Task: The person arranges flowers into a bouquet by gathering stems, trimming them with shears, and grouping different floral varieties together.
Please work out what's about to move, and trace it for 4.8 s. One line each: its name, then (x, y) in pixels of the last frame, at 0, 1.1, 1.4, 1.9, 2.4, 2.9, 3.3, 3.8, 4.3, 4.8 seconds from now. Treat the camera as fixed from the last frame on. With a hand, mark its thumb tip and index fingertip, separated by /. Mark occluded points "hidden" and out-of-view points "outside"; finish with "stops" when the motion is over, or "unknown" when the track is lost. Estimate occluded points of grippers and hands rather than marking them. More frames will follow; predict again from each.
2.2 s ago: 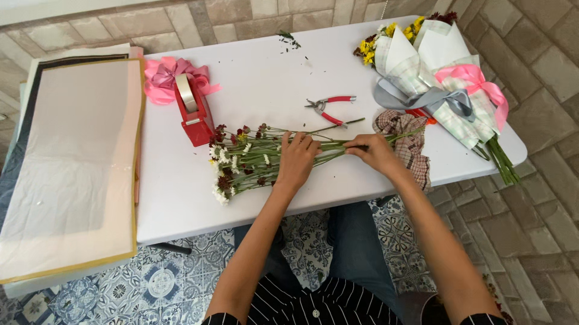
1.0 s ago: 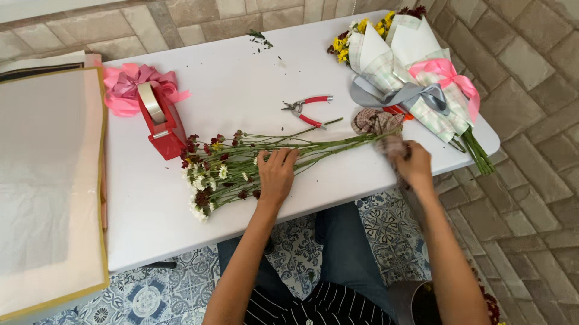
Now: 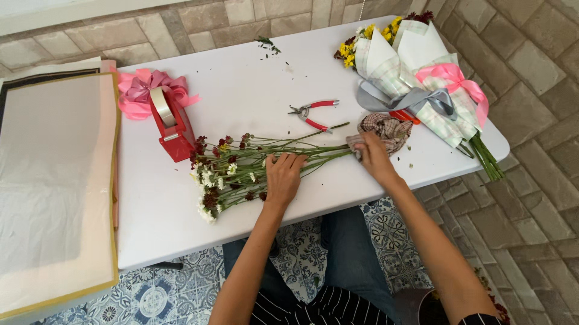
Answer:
brown checkered cloth: (383, 134) (409, 139) stops
red-handled shears: (312, 113) (312, 113) (310, 112) (347, 114) (390, 167) (386, 170) (383, 166) (385, 166) (388, 165) (390, 155)
right hand: (352, 145)/(355, 145) (332, 124)/(334, 108) (313, 132)/(310, 101) (348, 124)/(351, 112) (385, 177)/(381, 173) (381, 182)/(379, 177) (381, 179)/(379, 170) (381, 181)/(382, 170) (383, 177)/(390, 169) (380, 167)/(394, 149)

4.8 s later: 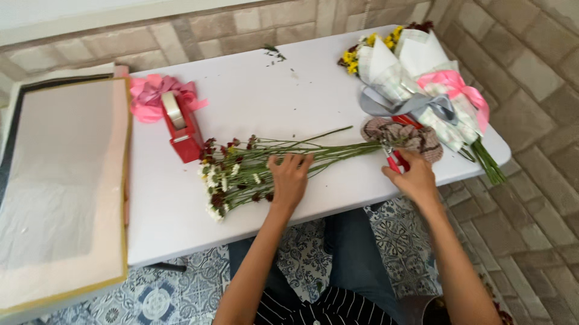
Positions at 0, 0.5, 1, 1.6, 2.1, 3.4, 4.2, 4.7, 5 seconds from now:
red-handled shears: (393, 157) (342, 125) (317, 113) stops
left hand: (308, 160)/(311, 158) (317, 167)/(319, 160) (313, 189)/(314, 190) (296, 186)/(298, 185) (297, 184)/(298, 184) (282, 183)/(277, 170) (286, 190)/(280, 175) (289, 184)/(283, 169) (284, 174)/(286, 165)
right hand: (383, 170)/(396, 153) (338, 142)/(349, 116) (312, 127)/(324, 105) (319, 174)/(314, 168) (331, 161)/(322, 158) (323, 162)/(320, 155) (322, 149)/(319, 140) (335, 157)/(329, 146) (342, 165)/(335, 154)

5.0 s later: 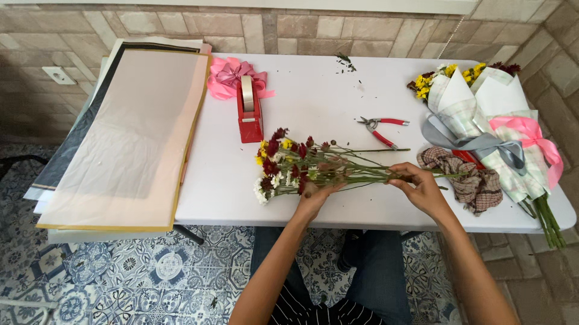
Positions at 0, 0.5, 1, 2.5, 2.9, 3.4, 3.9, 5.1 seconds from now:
bunch of mixed flowers: (327, 169) (327, 169) (325, 172) (318, 161) (324, 162) (325, 170) (323, 167) (333, 168)
left hand: (330, 176)/(332, 169) (350, 168)/(351, 150) (354, 193)/(331, 143) (347, 160)/(328, 149) (341, 172)/(329, 171) (326, 196)/(317, 188) (334, 195)/(328, 188) (356, 196)/(354, 191)
right hand: (392, 181)/(388, 169) (395, 177)/(391, 165) (386, 196)/(380, 181) (341, 199)/(339, 152) (357, 164)/(345, 146) (342, 195)/(340, 152) (343, 187)/(339, 161) (351, 185)/(356, 158)

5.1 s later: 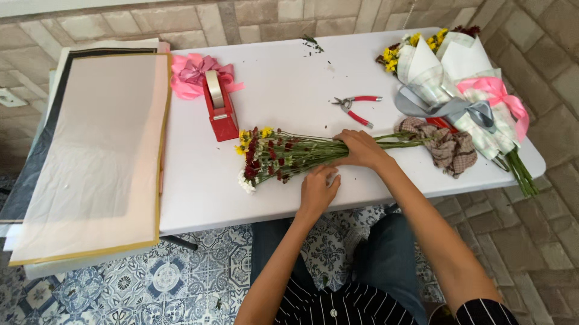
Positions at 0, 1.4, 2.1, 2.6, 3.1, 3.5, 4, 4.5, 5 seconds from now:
bunch of mixed flowers: (312, 152) (318, 135) stops
pale pink flower stem: hidden hidden outside outside outside outside outside outside (534, 282)
left hand: (339, 176)/(336, 172) (383, 195)/(387, 191) outside outside outside outside outside outside (519, 296)/(518, 290)
right hand: (333, 166)/(334, 139) (379, 191)/(399, 168) (446, 320)/(470, 317) outside outside outside outside outside (548, 299)/(547, 298)

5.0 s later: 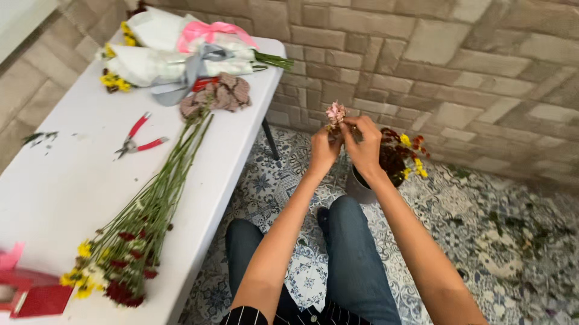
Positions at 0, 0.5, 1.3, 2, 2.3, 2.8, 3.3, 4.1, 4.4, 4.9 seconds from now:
bunch of mixed flowers: (152, 209) (152, 209) (152, 209) (167, 206) (168, 213) (183, 219) (199, 221) (197, 216) (187, 209) (187, 209)
pale pink flower stem: (336, 117) (263, 127) (151, 211) (141, 232) (138, 232) (141, 237) (144, 236) (149, 238) (141, 233) (142, 233)
left hand: (344, 131)/(341, 128) (284, 128)/(285, 127) (146, 205)/(142, 197) (141, 222)/(135, 220) (151, 214)/(158, 217) (162, 200)/(162, 197) (173, 185)/(163, 182) (192, 186)/(169, 182) stops
right hand: (344, 121)/(343, 120) (273, 129)/(272, 125) (206, 168)/(192, 162) (191, 148)/(186, 150) (183, 143)/(177, 147) (180, 145)/(177, 150) (180, 149)/(178, 152) (187, 155)/(188, 154) (182, 159)/(172, 153) (181, 158)/(169, 152)

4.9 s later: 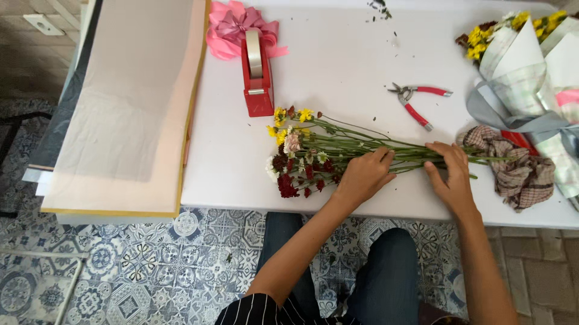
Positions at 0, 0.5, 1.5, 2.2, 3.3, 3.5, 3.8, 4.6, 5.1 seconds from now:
brown checkered cloth: (514, 167) (514, 167) (514, 167) (514, 167) (514, 167) (514, 167) (514, 167) (522, 170) (470, 161)
left hand: (394, 174)/(392, 152) (386, 169)/(391, 155) (398, 177)/(393, 158) (391, 172)/(393, 157) (392, 167)/(392, 162) (407, 171)/(412, 155) (411, 173)/(414, 149) (406, 172)/(413, 143) (407, 172)/(409, 146)
right hand: (427, 162)/(427, 145) (415, 164)/(423, 146) (417, 167)/(425, 148) (413, 171)/(425, 149) (416, 166)/(421, 150) (421, 168)/(423, 151) (416, 171)/(420, 155) outside/(576, 180) (420, 158)/(420, 141)

